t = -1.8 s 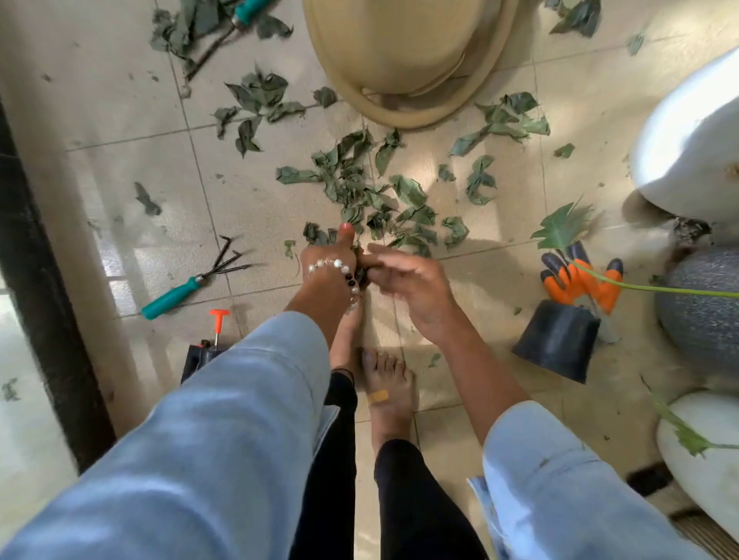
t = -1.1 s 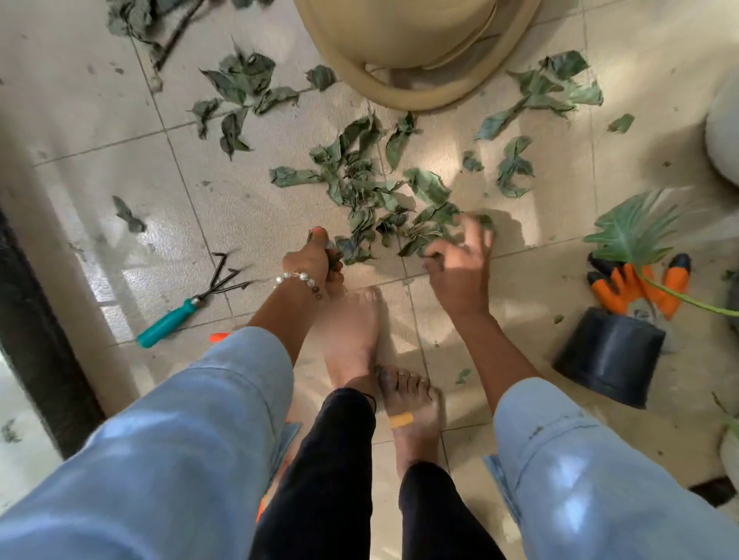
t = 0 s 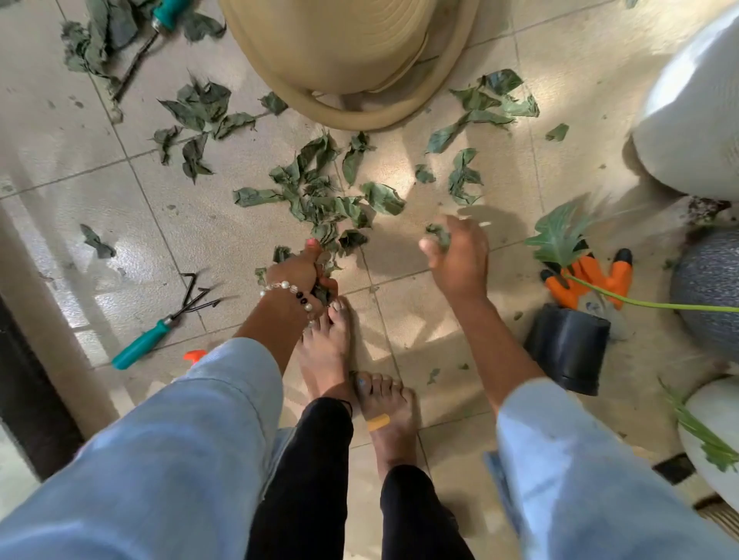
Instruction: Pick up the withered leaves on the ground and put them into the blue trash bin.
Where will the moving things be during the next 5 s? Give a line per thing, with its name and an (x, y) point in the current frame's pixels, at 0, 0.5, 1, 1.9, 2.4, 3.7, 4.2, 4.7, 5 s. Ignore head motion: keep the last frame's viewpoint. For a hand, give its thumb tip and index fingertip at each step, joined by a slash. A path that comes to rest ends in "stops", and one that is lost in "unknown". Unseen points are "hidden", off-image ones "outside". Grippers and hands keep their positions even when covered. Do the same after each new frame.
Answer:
bunch of withered leaves: (324, 281) (302, 282) (288, 295) (295, 310) (293, 318) hidden hidden hidden hidden
left hand: (321, 240)/(325, 259) (340, 286)/(344, 284) (286, 286)/(311, 293) (277, 251)/(300, 276) (268, 263)/(293, 287) unknown
right hand: (425, 244)/(432, 220) (368, 197)/(366, 173) (349, 222)/(357, 179) (382, 248)/(373, 249) (330, 257)/(334, 212) unknown

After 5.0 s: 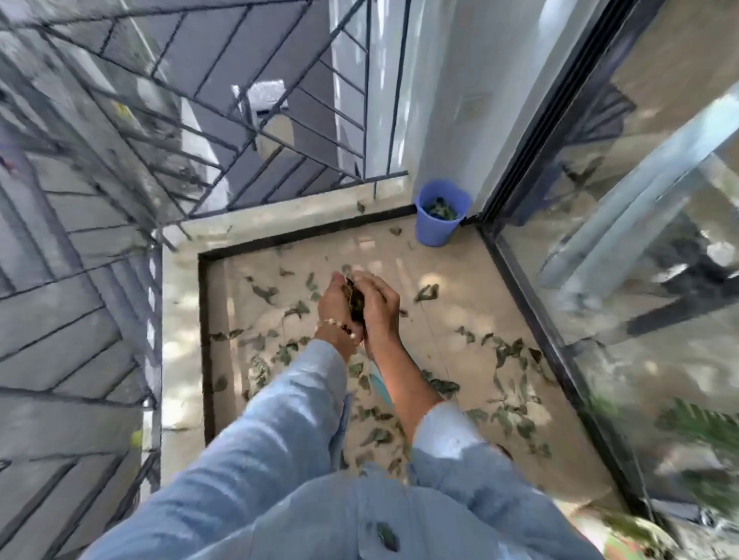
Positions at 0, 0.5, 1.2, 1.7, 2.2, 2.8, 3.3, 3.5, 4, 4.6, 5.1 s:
bunch of withered leaves: (354, 300) (380, 172) (455, 152) (448, 187) hidden hidden hidden hidden hidden hidden hidden
left hand: (344, 277)/(364, 286) (378, 138)/(394, 153) (452, 130)/(463, 139) (438, 161)/(436, 177) (449, 153)/(448, 158) (460, 240)/(464, 249) (384, 391)/(391, 399) (361, 425)/(368, 432) outside outside outside
right hand: (352, 285)/(347, 282) (382, 141)/(383, 145) (461, 139)/(458, 144) (460, 194)/(449, 200) (465, 165)/(455, 172) (436, 272)/(425, 280) (325, 416)/(316, 416) (290, 446)/(281, 441) outside outside outside

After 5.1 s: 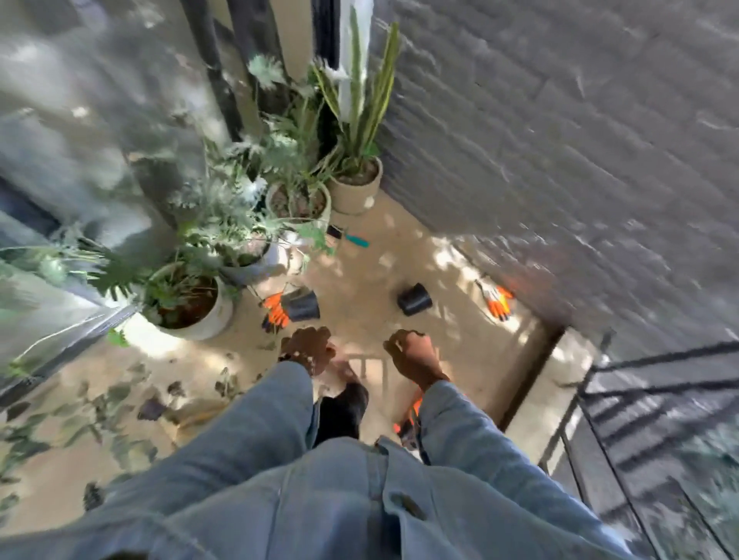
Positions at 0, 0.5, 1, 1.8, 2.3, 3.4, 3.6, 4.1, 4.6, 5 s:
bunch of withered leaves: hidden hidden hidden hidden hidden hidden hidden (332, 445) (337, 459) (320, 457)
left hand: (330, 341)/(323, 327) (265, 268)/(256, 265) (239, 309)/(226, 319) (334, 404)/(332, 413) (341, 414)/(343, 412) (366, 444)/(360, 431) (360, 439)/(354, 428) (328, 463)/(328, 450) (331, 478)/(332, 468) (317, 479)/(312, 459)
right hand: (383, 340)/(389, 344) (317, 237)/(324, 238) (255, 247)/(261, 250) (306, 349)/(310, 348) (324, 390)/(323, 394) (333, 416)/(337, 422) (316, 422)/(319, 422) (327, 443)/(333, 445) (301, 451)/(303, 458) (316, 461)/(318, 466)

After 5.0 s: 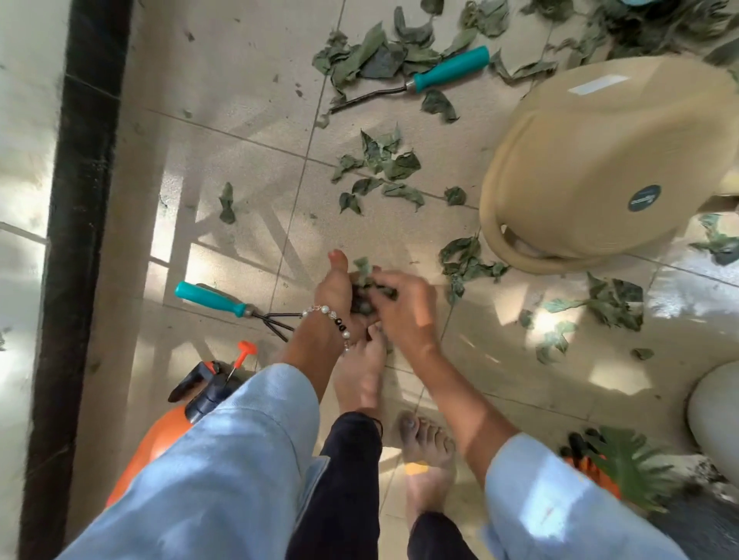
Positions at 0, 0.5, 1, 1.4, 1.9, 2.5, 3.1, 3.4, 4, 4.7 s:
bunch of withered leaves: (364, 294) (373, 290) (368, 311) (355, 309) (289, 309) (199, 311) (241, 261) (290, 239) (291, 239) (332, 171)
left hand: (347, 250)/(379, 278) (365, 254)/(376, 275) (371, 273)/(388, 294) (349, 264)/(371, 285) (268, 263)/(277, 292) (173, 283)/(189, 299) (244, 247)/(271, 251) (277, 213)/(265, 215) (278, 208)/(279, 218) (322, 143)/(355, 156)
right hand: (367, 288)/(359, 278) (457, 281)/(460, 244) (423, 282)/(421, 264) (370, 338)/(351, 307) (413, 264)/(404, 249) (226, 229)/(217, 218) (217, 272)/(232, 284) (309, 135)/(305, 166) (353, 205)/(340, 185) (323, 183)/(313, 188)

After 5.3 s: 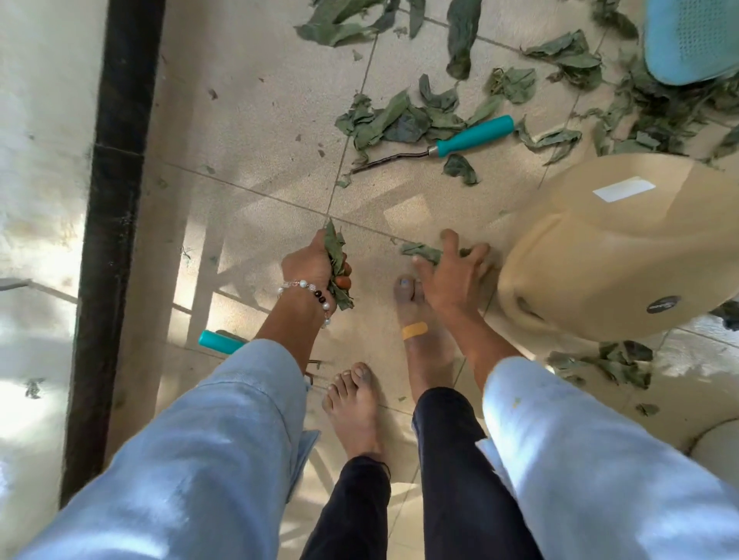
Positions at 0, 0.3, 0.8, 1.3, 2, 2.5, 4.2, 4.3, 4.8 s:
bunch of withered leaves: (337, 266) (347, 278) (500, 370) (517, 395) (524, 377) (621, 402) (561, 373) (572, 380) hidden
left hand: (334, 232)/(341, 249) (352, 245)/(359, 264) (512, 334)/(544, 352) (555, 355)/(542, 388) (560, 350)/(550, 370) (693, 388)/(621, 390) (634, 367)/(551, 350) (652, 375)/(554, 354) unknown
right hand: (419, 259)/(445, 238) (428, 256)/(423, 246) (524, 399)/(510, 356) (572, 420)/(585, 409) (576, 389)/(569, 381) (664, 430)/(621, 413) (623, 380)/(624, 374) (650, 406)/(652, 398) unknown

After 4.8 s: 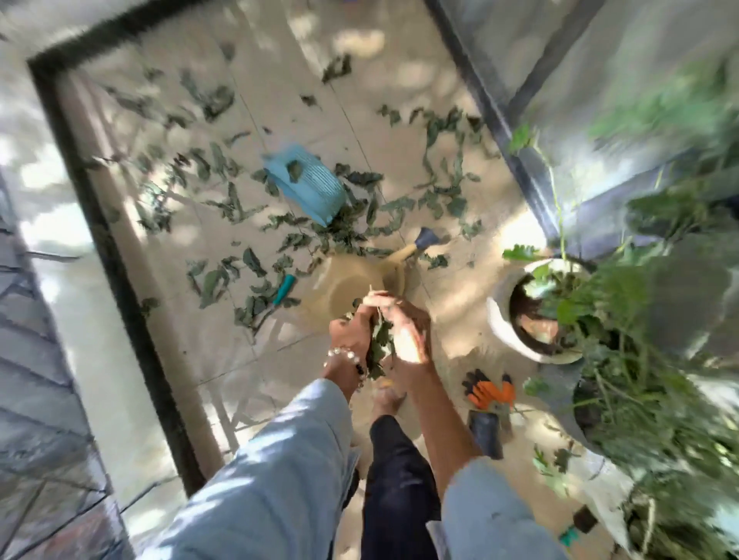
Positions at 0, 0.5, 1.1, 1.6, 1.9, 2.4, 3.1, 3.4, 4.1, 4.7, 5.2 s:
bunch of withered leaves: (379, 337) (126, 259) outside outside outside outside outside hidden hidden hidden hidden
left hand: (369, 304)/(364, 321) (63, 269)/(109, 271) outside outside outside outside outside outside outside (454, 115)/(452, 118) (453, 185)/(449, 183)
right hand: (387, 318)/(375, 307) (8, 224)/(42, 243) outside outside outside outside outside outside (395, 51)/(388, 54) (430, 200)/(425, 205) (430, 257)/(443, 264)

